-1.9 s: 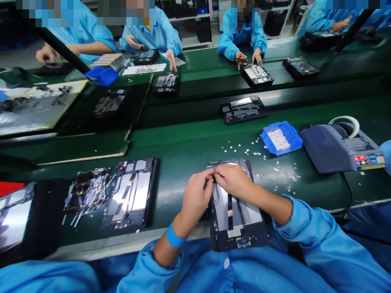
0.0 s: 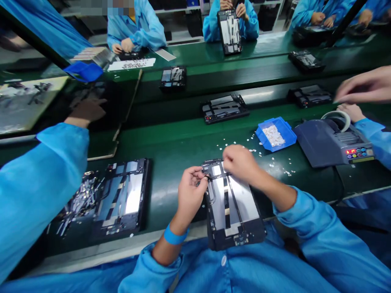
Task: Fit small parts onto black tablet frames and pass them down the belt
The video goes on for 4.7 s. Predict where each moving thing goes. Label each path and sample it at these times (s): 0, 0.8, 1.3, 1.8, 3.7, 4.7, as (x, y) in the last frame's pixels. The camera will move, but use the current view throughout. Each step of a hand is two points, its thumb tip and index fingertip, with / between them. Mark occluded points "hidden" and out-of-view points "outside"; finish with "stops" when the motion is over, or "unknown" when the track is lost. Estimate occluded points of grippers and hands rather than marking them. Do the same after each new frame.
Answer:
left hand: (205, 177)/(201, 168) (193, 179)/(198, 173) (199, 176)/(206, 168) (199, 178)/(207, 171) (198, 165)/(195, 164) (205, 178)/(208, 181)
right hand: (229, 159)/(226, 162) (211, 164)/(214, 170) (210, 166)/(215, 169) (214, 168)/(210, 168) unknown

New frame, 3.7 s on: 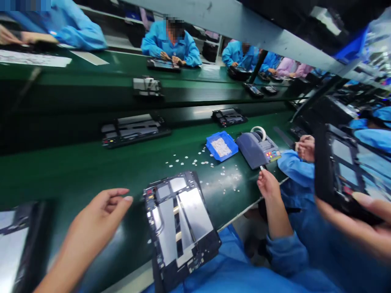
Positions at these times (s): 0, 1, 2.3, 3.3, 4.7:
black tablet frame with silver panel: (134, 130) (134, 130) (134, 130) (134, 130) (50, 138)
left hand: (136, 194)/(132, 193) (148, 207)/(152, 209) (152, 189)/(153, 195) (152, 193)/(146, 186) unknown

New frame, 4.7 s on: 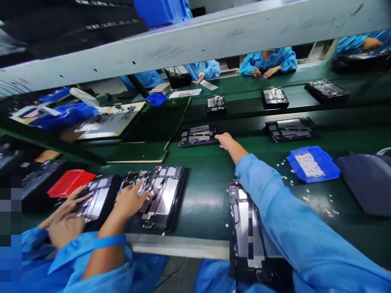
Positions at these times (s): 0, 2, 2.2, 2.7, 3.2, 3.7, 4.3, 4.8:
black tablet frame with silver panel: (199, 135) (260, 233) (260, 233) hidden hidden hidden hidden hidden
black tablet frame with silver panel: (291, 129) hidden (250, 198) (262, 229) (257, 230) stops

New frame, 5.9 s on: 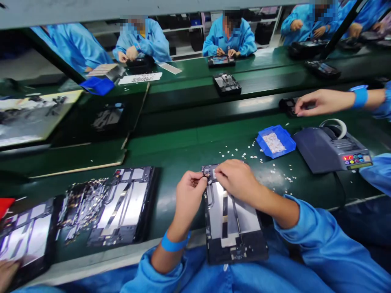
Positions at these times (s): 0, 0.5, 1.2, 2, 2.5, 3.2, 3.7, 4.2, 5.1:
small piece of tape: hidden hidden hidden hidden hidden hidden (345, 169) (218, 174) hidden
left hand: (206, 177)/(203, 178) (205, 181)/(206, 181) (195, 175)/(200, 172) (198, 182)/(207, 171) (195, 179)/(206, 170) (212, 169)/(204, 169) (210, 167)/(205, 163) (216, 183)/(214, 174) (196, 169)/(195, 173)
right hand: (219, 172)/(219, 176) (215, 173)/(213, 177) (213, 165)/(219, 172) (212, 166)/(215, 172) (217, 176)/(209, 176) (315, 177)/(307, 178) (368, 161)/(351, 173) (223, 176)/(223, 180) (216, 171)/(208, 171)

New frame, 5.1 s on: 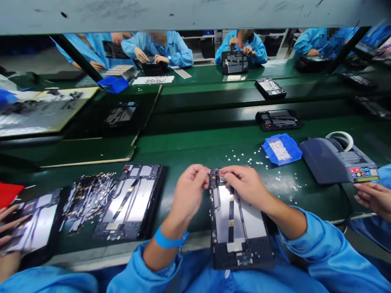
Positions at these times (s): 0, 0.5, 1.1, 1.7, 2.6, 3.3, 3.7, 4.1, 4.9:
left hand: (207, 169)/(206, 173) (211, 182)/(216, 184) (213, 186)/(217, 186) (216, 171)/(216, 175) (215, 170)/(215, 169) (215, 173)/(215, 165) (212, 176)/(214, 172) (212, 181)/(213, 172) (212, 182)/(215, 173)
right hand: (226, 173)/(218, 172) (228, 174)/(221, 171) (228, 175)/(221, 172) (229, 173)/(223, 172) (229, 174)/(223, 173) (229, 173)/(222, 170) (224, 169)/(220, 168) (220, 167)/(217, 169) (218, 168)/(219, 169)

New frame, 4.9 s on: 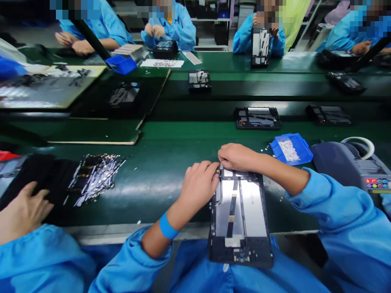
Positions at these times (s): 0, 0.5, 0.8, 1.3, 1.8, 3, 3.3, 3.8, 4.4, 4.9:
left hand: (215, 176)/(218, 167) (215, 174)/(217, 162) (215, 173)/(217, 165) (215, 166)/(220, 163) (218, 164)/(222, 165) (218, 161)/(220, 167) (217, 161)/(221, 165) (210, 178)/(220, 172) (215, 181)/(221, 177) (214, 180)/(220, 177)
right hand: (223, 162)/(222, 163) (225, 153)/(224, 155) (225, 150)/(226, 148) (225, 152)/(228, 152) (225, 153)/(228, 154) (224, 166)/(225, 170) (223, 166)/(224, 168) (224, 165)/(225, 169) (224, 164)/(225, 167) (228, 153)/(229, 156)

